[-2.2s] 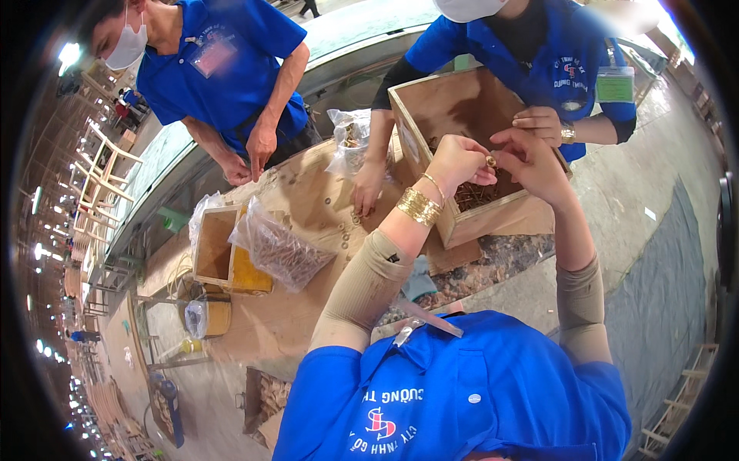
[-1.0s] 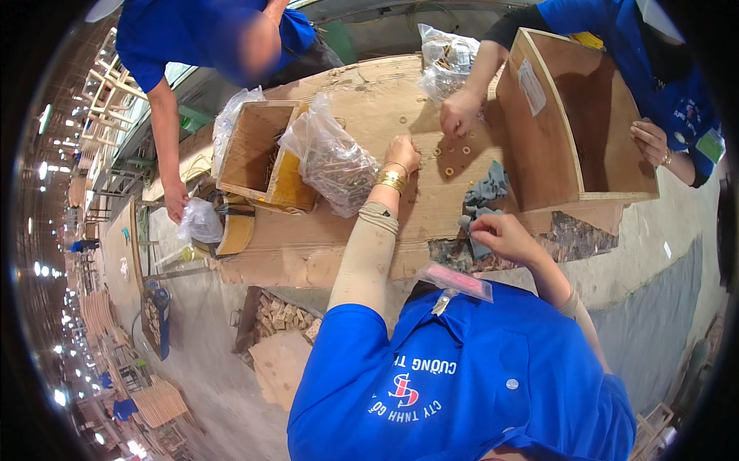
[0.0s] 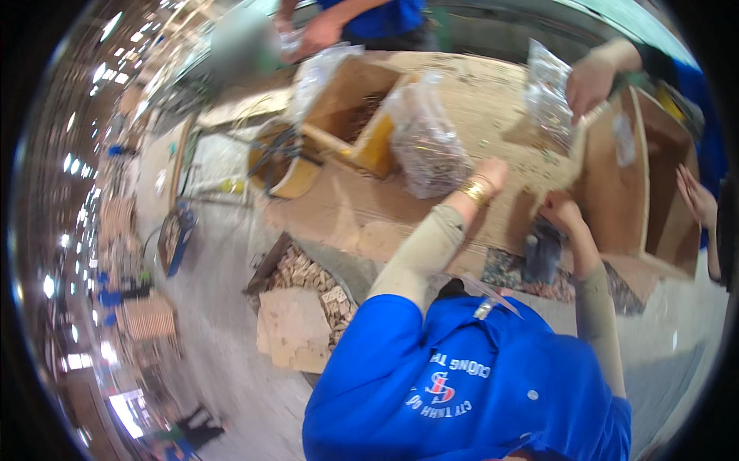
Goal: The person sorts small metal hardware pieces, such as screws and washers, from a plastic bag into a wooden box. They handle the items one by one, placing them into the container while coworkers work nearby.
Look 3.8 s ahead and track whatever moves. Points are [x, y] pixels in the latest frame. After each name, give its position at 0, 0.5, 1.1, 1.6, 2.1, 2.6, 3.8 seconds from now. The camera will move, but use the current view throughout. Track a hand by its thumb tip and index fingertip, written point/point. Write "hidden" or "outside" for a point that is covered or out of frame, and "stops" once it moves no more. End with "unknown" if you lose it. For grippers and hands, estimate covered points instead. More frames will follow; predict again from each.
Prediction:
handful of brass washers: [507, 182] [512, 189] [510, 194] [514, 197] [498, 204] [501, 190] [494, 212]
left hand: [496, 177]/[496, 176] [515, 186]/[515, 184] [511, 182]/[513, 185] [514, 194]/[518, 191] [504, 191]/[510, 193] [504, 180]/[513, 180] [489, 200]/[501, 202]
right hand: [542, 207]/[547, 204] [532, 189]/[534, 184] [527, 192]/[529, 188] [524, 174]/[529, 166] [512, 171]/[517, 168] [512, 178]/[514, 174] [485, 160]/[489, 158]

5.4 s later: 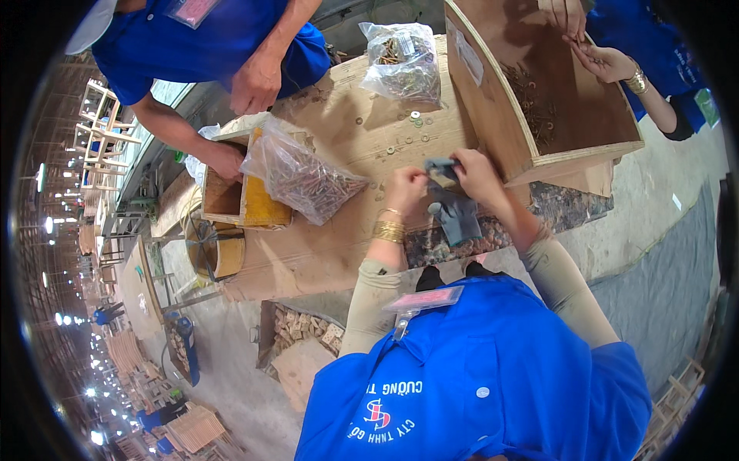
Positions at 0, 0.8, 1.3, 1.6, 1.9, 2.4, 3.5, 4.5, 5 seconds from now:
grey work glove: [442, 173] [439, 184] [437, 192] [454, 177] [454, 193] stops
handful of brass washers: [416, 181] [411, 190] [406, 198] [380, 176] hidden hidden [378, 201] [379, 175] [384, 175]
handful of brass screws: hidden hidden hidden hidden hidden hidden [404, 52] [387, 150] [392, 154]
left hand: [425, 179]/[421, 171] [442, 191]/[441, 175] [421, 194]/[424, 198] [388, 165]/[385, 165] [395, 151]/[390, 149] [399, 148]/[397, 143] [381, 191]/[381, 187] [380, 166]/[381, 165] [388, 165]/[390, 174]
right hand: [458, 164]/[455, 156] [452, 150]/[441, 172] [465, 190]/[469, 190] [455, 187]/[457, 175] [399, 82]/[397, 78] [396, 57]/[400, 52] [391, 51]/[397, 53] [388, 133]/[370, 134] [394, 143]/[379, 141]

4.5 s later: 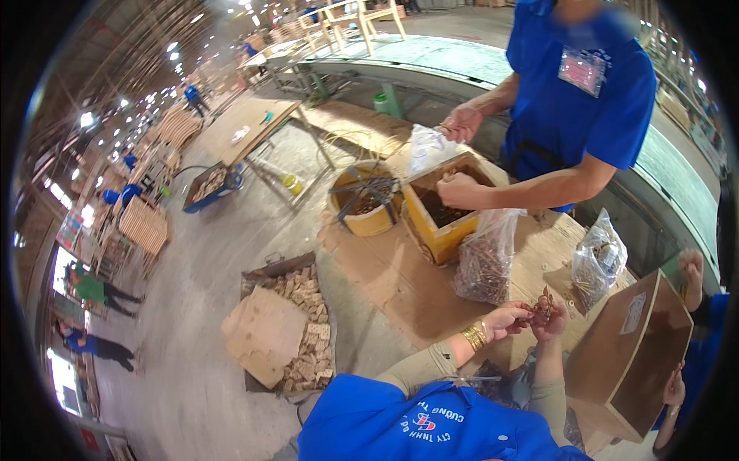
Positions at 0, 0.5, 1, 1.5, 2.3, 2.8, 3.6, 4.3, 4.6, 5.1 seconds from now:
handful of brass washers: [525, 316] [529, 320] [546, 315] [544, 319] [541, 313] [554, 315] [538, 329] [610, 343] [638, 356] [635, 334]
handful of brass screws: [544, 308] [541, 312] [555, 309] [549, 320] [557, 325] [561, 326] [575, 336] [643, 369] [656, 362] [659, 339]
left hand: [532, 312]/[532, 312] [538, 318]/[532, 324] [556, 313]/[549, 319] [552, 321]/[549, 316] [550, 313]/[545, 311] [559, 315]/[555, 313] [548, 325]/[547, 327] [619, 343]/[617, 344] [638, 364]/[637, 365] [635, 343]/[635, 344]
right hand: [556, 300]/[548, 288] [550, 309]/[546, 297] [558, 305]/[556, 288] [554, 313]/[552, 301] [559, 310]/[556, 309] [553, 320]/[550, 320] [578, 327]/[578, 327] [643, 366]/[641, 359] [662, 361]/[664, 349] [658, 341]/[661, 330]

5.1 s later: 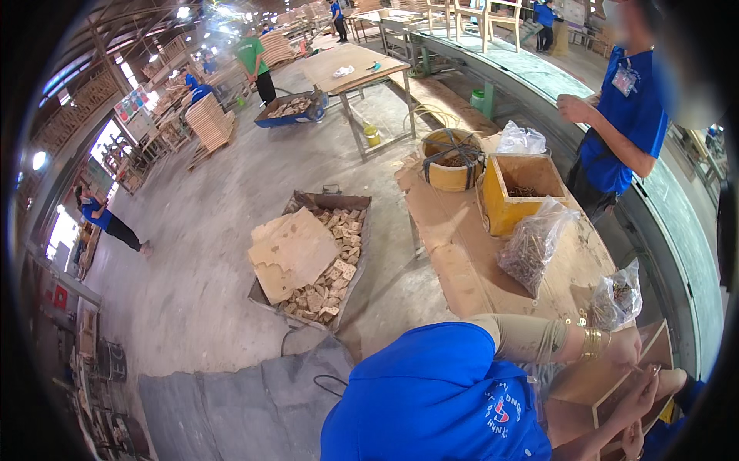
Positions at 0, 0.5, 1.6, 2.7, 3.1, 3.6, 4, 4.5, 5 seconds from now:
handful of brass washers: [633, 355] [632, 356] [644, 387] [629, 400] [636, 390] [644, 390] [635, 397] stops
handful of brass screws: [649, 373] [639, 372] [641, 409] [623, 419] [630, 416] [636, 405] [627, 426] [637, 424] [639, 418]
left hand: [631, 364]/[631, 364] [630, 364]/[630, 368] [639, 397]/[635, 403] [632, 406]/[624, 408] [641, 397]/[632, 399] [651, 389]/[646, 389] [638, 397]/[638, 402] [640, 405]/[640, 407] [638, 398]/[638, 404]
right hand: [649, 374]/[653, 368] [644, 369]/[648, 365] [639, 405]/[644, 397] [630, 417]/[632, 412] [640, 411]/[639, 410] [643, 401]/[643, 397] [641, 423]/[646, 412] [643, 417]/[637, 419] [641, 418]/[636, 424]

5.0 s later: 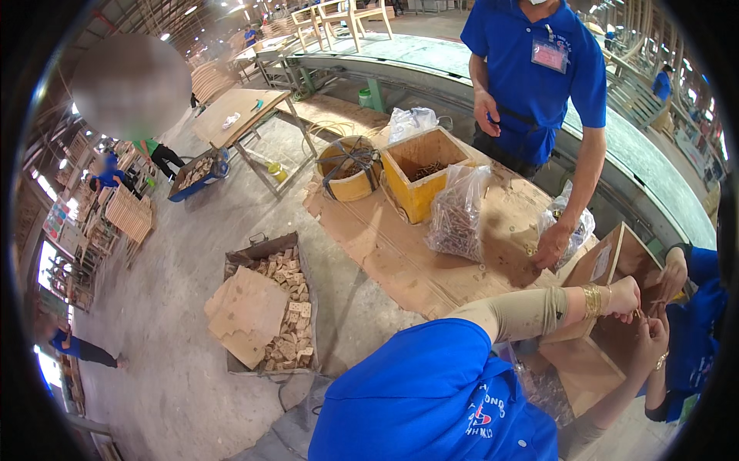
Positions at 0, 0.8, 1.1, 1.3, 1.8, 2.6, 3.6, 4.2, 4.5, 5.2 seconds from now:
handful of brass washers: [633, 305] [630, 332] [625, 318] [628, 314] [623, 298] hidden hidden hidden hidden hidden
handful of brass screws: [644, 322] [644, 341] [641, 347] [639, 340] [642, 324] [568, 418] [569, 418] [564, 422] [562, 424] [632, 414]
left hand: [632, 307]/[635, 312] [627, 330]/[630, 330] [629, 321]/[631, 323] [632, 311]/[634, 316] [630, 297]/[630, 301] [581, 323]/[579, 323] [570, 317]/[568, 318] [567, 325]/[565, 326] [562, 326]/[560, 326] [624, 335]/[618, 336]
right hand: [646, 321]/[644, 329] [651, 325]/[647, 321] [653, 336]/[648, 327] [645, 336]/[644, 327] [644, 320]/[644, 315] [572, 418]/[567, 419] [575, 415]/[572, 414] [568, 419]/[566, 419] [564, 424]/[564, 423] [632, 411]/[631, 406]

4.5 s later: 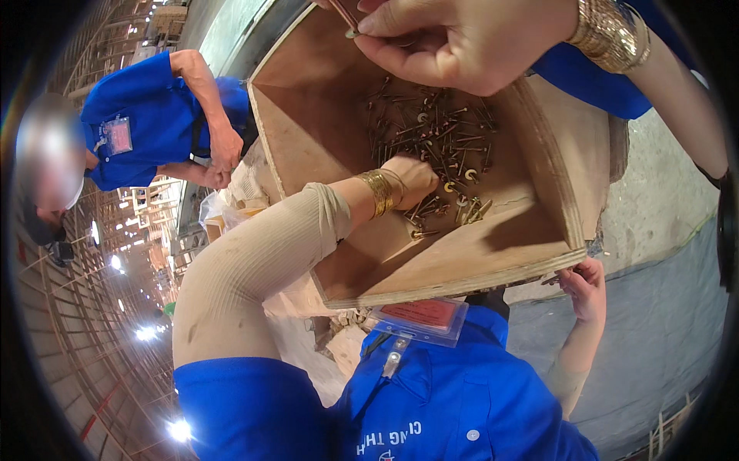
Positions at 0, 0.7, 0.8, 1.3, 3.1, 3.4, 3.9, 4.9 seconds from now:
handful of brass screws: [558, 278] [574, 363] [505, 357] [303, 271] [345, 193] [367, 249] [322, 240] [527, 285]
flat metal washer: hidden [412, 192] [386, 222] hidden hidden [343, 202] [327, 208] [388, 189]
left hand: [413, 190]/[413, 191] [398, 196]/[400, 199] [376, 223]/[379, 226] [329, 241]/[342, 231] [313, 219]/[332, 199] [335, 215]/[354, 183] [337, 219]/[354, 218] [391, 188]/[401, 184]
right hand: [563, 274]/[561, 273] [562, 364]/[561, 336] [485, 361]/[485, 328] [306, 284]/[301, 255] [356, 199]/[355, 185] [358, 240]/[359, 238] [315, 242]/[328, 236] [540, 272]/[535, 271]

